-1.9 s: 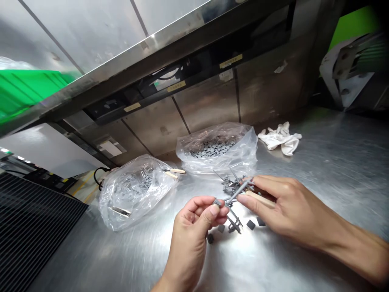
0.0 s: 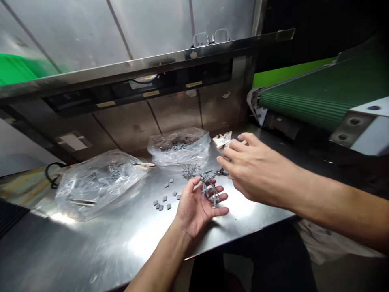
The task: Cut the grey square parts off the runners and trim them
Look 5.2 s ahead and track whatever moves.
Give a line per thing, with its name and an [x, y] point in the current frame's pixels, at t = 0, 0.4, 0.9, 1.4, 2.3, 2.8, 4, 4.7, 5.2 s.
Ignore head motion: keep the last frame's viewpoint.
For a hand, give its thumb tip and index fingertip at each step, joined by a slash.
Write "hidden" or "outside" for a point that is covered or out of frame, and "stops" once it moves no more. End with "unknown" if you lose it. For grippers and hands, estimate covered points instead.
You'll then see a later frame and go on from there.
cream-handled cutters: [234, 148] outside hidden hidden [210, 203] [212, 207] [212, 206] [209, 191] [203, 190]
bunch of grey runner scraps: [210, 191] [322, 210] hidden hidden hidden hidden hidden hidden hidden
left hand: [205, 178]/[217, 181] [311, 195]/[332, 210] outside [223, 186]/[223, 177] [192, 196]/[193, 193] [193, 195]/[194, 193] [192, 198]/[191, 197] [191, 201]/[193, 201] [190, 197]/[193, 194]
right hand: [230, 173]/[226, 168] outside unknown

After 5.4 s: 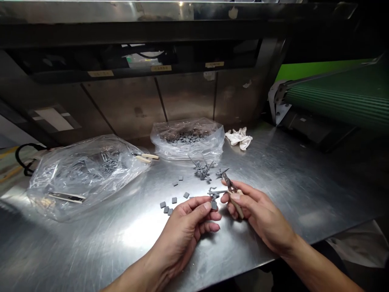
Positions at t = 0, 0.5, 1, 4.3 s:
cream-handled cutters: [234, 197] [243, 218] [242, 218] [311, 221]
left hand: [211, 204]/[213, 201] [213, 201]/[214, 201] [215, 203]/[215, 202] [195, 174]/[202, 173]
right hand: [233, 193]/[223, 185] [235, 222]/[224, 213] [235, 223]/[223, 214] [290, 213]/[288, 201]

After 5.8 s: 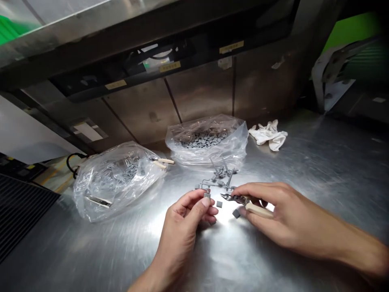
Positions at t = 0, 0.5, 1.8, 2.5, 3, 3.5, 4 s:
cream-handled cutters: [250, 205] [247, 211] [244, 203] [235, 177] [239, 190] [247, 208] [245, 209]
grey plastic runner: [205, 189] [220, 196] [230, 216] hidden hidden hidden hidden
grey plastic runner: hidden hidden hidden [221, 180] [228, 206] [212, 191] [218, 196]
left hand: [209, 198]/[206, 194] [217, 203]/[217, 199] [213, 207]/[219, 203] [213, 209]/[219, 200] [219, 209]/[228, 201] [214, 200]/[213, 195] [219, 202]/[219, 195]
right hand: [246, 209]/[231, 201] [247, 217]/[232, 214] [243, 209]/[233, 201] [226, 182]/[225, 179] [222, 195]/[220, 187] [242, 214]/[226, 203] [242, 217]/[234, 223]

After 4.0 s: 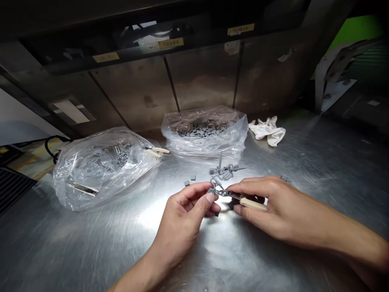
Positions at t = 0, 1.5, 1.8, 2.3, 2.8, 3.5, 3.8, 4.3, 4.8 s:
cream-handled cutters: [244, 200] [245, 174] [239, 196] [244, 201] [246, 201] [250, 202] [268, 167] [250, 167] [235, 169]
grey plastic runner: hidden [223, 172] [211, 188] [208, 188] [216, 190] [227, 191] [236, 187] [236, 187] hidden
left hand: [217, 193]/[217, 186] [211, 193]/[214, 194] [224, 198]/[226, 198] [211, 193]/[210, 187] [216, 196]/[213, 191] [218, 199]/[215, 192] [214, 198]/[212, 187] [216, 199]/[218, 192] [218, 195]/[219, 206]
right hand: [240, 208]/[231, 214] [234, 178]/[230, 177] [227, 193]/[222, 187] [241, 208]/[227, 208] [238, 208]/[231, 213] [246, 206]/[241, 218] [255, 171]/[251, 173] [241, 171]/[237, 164] [232, 172]/[228, 163]

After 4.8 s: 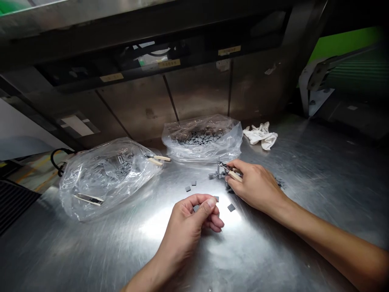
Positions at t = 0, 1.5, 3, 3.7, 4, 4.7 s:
cream-handled cutters: [232, 173] [242, 180] [247, 175] [259, 201] [248, 201] [245, 201]
grey square part: [216, 199] [213, 209] hidden hidden hidden hidden
left hand: [217, 197]/[219, 208] [210, 195]/[220, 202] [227, 206]/[228, 195] [216, 193]/[214, 192] stops
right hand: [230, 176]/[226, 168] [236, 182]/[229, 174] [242, 180]/[235, 177] [249, 206]/[245, 210] [243, 206]/[236, 211] [238, 206]/[235, 212]

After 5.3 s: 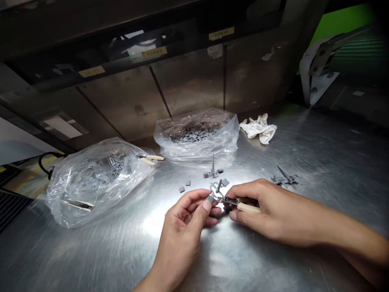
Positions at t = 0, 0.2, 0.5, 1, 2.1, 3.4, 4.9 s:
cream-handled cutters: [242, 206] [238, 206] [238, 207] [237, 208] [241, 188] [237, 206] [236, 207]
grey plastic runner: [218, 191] [215, 190] [214, 195] [215, 195] [217, 188] [220, 201] [220, 202]
left hand: [211, 199]/[211, 196] [209, 199]/[209, 195] [210, 197]/[207, 196] [209, 197]/[206, 196] [204, 198]/[215, 203] [209, 199]/[212, 197] [209, 202]/[213, 199]
right hand: [234, 212]/[229, 219] [235, 210]/[225, 213] [236, 211]/[227, 212] [236, 212]/[229, 215] [227, 190]/[222, 192] [232, 209]/[228, 218] [230, 209]/[223, 209]

